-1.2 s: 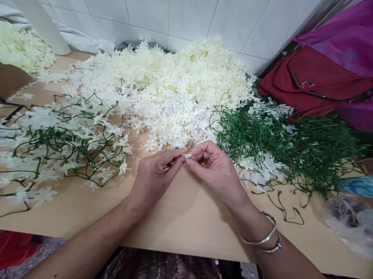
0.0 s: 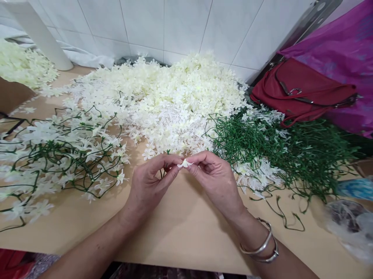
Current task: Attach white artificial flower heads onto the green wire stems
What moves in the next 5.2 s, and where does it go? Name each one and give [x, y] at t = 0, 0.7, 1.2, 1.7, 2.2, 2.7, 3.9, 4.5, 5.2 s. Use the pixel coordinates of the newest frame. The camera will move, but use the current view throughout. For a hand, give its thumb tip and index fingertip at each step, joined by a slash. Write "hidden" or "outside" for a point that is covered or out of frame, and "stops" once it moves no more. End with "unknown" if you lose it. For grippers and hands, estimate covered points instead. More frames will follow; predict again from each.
white artificial flower head: [185, 164] [177, 174] [197, 182] [198, 163] [193, 168] [188, 168] [184, 170] [186, 164] [183, 167]
green wire stem with white blossom: hidden [162, 165] [166, 172] [170, 179] [174, 187] [170, 190] [168, 193] [171, 189] [168, 189]
left hand: [177, 166]/[181, 163] [155, 150]/[161, 137] [183, 178]/[198, 172] [178, 159]/[180, 161] [186, 169]/[187, 173] [186, 169]/[182, 176] [184, 171]/[183, 176] [183, 166]/[181, 171] [183, 167]/[183, 171]
right hand: [186, 163]/[185, 162] [176, 173]/[178, 172] [196, 181]/[198, 177] [194, 162]/[197, 162] [190, 168]/[192, 170] [184, 170]/[189, 170] [181, 170]/[189, 171] [186, 161]/[186, 159] [181, 166]/[186, 166]

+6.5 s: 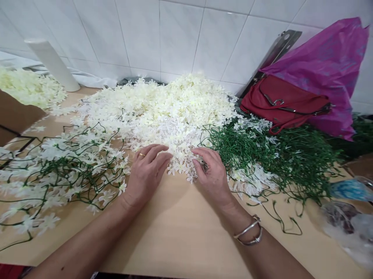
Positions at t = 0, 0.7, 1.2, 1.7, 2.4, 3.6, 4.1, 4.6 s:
left hand: [167, 159]/[172, 157] [164, 157]/[168, 154] [177, 165]/[179, 166] [178, 165]/[178, 165] [176, 162]/[174, 161] [175, 156]/[176, 149] [210, 141]/[211, 141] [168, 101]/[166, 101]
right hand: [197, 158]/[190, 152] [202, 159]/[199, 160] [188, 168]/[187, 170] [185, 167]/[180, 163] [192, 163]/[190, 161] [188, 166]/[187, 171] [186, 173]/[186, 180] [192, 165]/[193, 168]

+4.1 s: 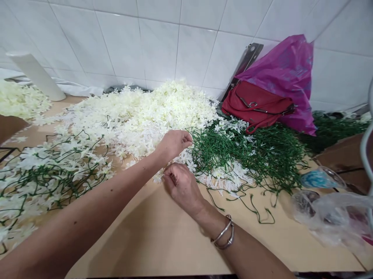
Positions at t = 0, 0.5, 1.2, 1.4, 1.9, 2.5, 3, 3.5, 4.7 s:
white artificial flower head: [168, 166] [171, 165] [171, 180] [177, 162] [167, 160] [162, 171] [162, 171] stops
green wire stem: hidden hidden hidden hidden [157, 166] [140, 195] [144, 195] [144, 197] [147, 195]
left hand: [191, 142]/[192, 143] [145, 108]/[142, 108] [164, 187]/[168, 187] [158, 170]/[164, 168] [152, 166]/[155, 165] [157, 171]/[158, 176] [158, 172]/[159, 178] [158, 174]/[157, 184] [159, 174]/[158, 182]
right hand: [168, 174]/[167, 180] [173, 166]/[174, 169] [170, 177]/[177, 179] [176, 164]/[182, 165] [168, 160]/[171, 157] [161, 169]/[164, 170] [159, 169]/[165, 173] [157, 172]/[162, 176] [158, 172]/[163, 173]

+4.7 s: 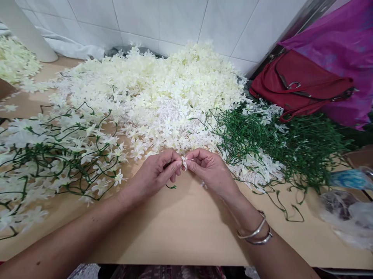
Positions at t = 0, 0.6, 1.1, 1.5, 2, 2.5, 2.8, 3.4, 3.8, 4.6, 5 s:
white artificial flower head: [184, 162] [189, 178] stops
white artificial flower head: hidden hidden [183, 163] [177, 154] [172, 151] [174, 150] [170, 150] [183, 157] [181, 156] [179, 156] [180, 162]
left hand: [182, 162]/[180, 170] [182, 172]/[183, 169] [182, 165]/[189, 160] [174, 154]/[172, 153] [176, 152]/[170, 153] [177, 149]/[173, 146] [176, 151]/[167, 152] [183, 156]/[181, 154] [183, 157]/[180, 156] [181, 158]/[177, 159] [184, 155]/[179, 160]
right hand: [183, 161]/[186, 161] [190, 161]/[188, 162] [184, 161]/[189, 163] [219, 141]/[215, 143] [208, 144]/[203, 145] [211, 143]/[205, 144] [209, 144]/[201, 143] [188, 154]/[187, 155] [186, 155]/[184, 151] [184, 157]/[178, 155] [185, 155]/[179, 160]

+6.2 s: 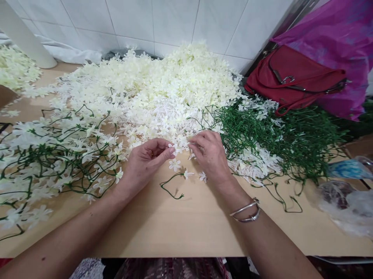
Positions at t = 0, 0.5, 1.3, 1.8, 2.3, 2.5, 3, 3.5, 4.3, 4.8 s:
white artificial flower head: [186, 174] [186, 174] [186, 174] [186, 174] [186, 174] [186, 174] [159, 173] [171, 194] [188, 179] [194, 184]
green wire stem: [162, 185] [162, 185] [162, 185] [162, 185] [162, 185] [165, 189] [174, 187] [171, 177] [170, 178] [172, 181]
white artificial flower head: [174, 148] [173, 146] [181, 150] [182, 150] [197, 140] [211, 134] [198, 146] [194, 151] [188, 158] [185, 162]
left hand: [176, 148]/[172, 148] [172, 144]/[170, 144] [177, 153]/[179, 151] [177, 154]/[177, 151] [181, 171]/[182, 164] [182, 211]/[182, 192] [182, 168]/[185, 172] [184, 167]/[181, 172] [177, 161]/[181, 162] [179, 164]/[179, 166]
right hand: [193, 142]/[189, 141] [186, 151]/[185, 153] [181, 152]/[183, 149] [182, 151]/[184, 152] [195, 141]/[200, 144] [207, 135]/[214, 138] [198, 143]/[199, 142] [192, 150]/[196, 148] [185, 159]/[188, 159] [182, 162]/[186, 161]

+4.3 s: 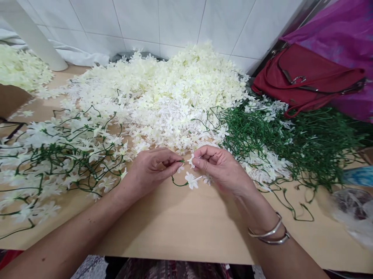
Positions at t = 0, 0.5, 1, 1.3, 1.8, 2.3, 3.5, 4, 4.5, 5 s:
white artificial flower head: [192, 181] [198, 186] [194, 189] [194, 189] [199, 185] [198, 186] [196, 182] [197, 183] [200, 179] [194, 187]
left hand: [181, 163]/[184, 164] [182, 166]/[183, 168] [184, 166]/[184, 170] [184, 165]/[189, 166] [186, 165]/[185, 170] [183, 168]/[182, 171] [183, 163]/[183, 169] [183, 163]/[182, 169] [184, 160]/[181, 165] [182, 161]/[182, 166]
right hand: [189, 161]/[192, 161] [186, 164]/[190, 163] [184, 165]/[189, 165] [187, 162]/[192, 162] [186, 164]/[192, 164] [183, 167]/[188, 167] [185, 160]/[190, 164] [181, 161]/[187, 163] [186, 156]/[189, 151] [184, 161]/[187, 160]

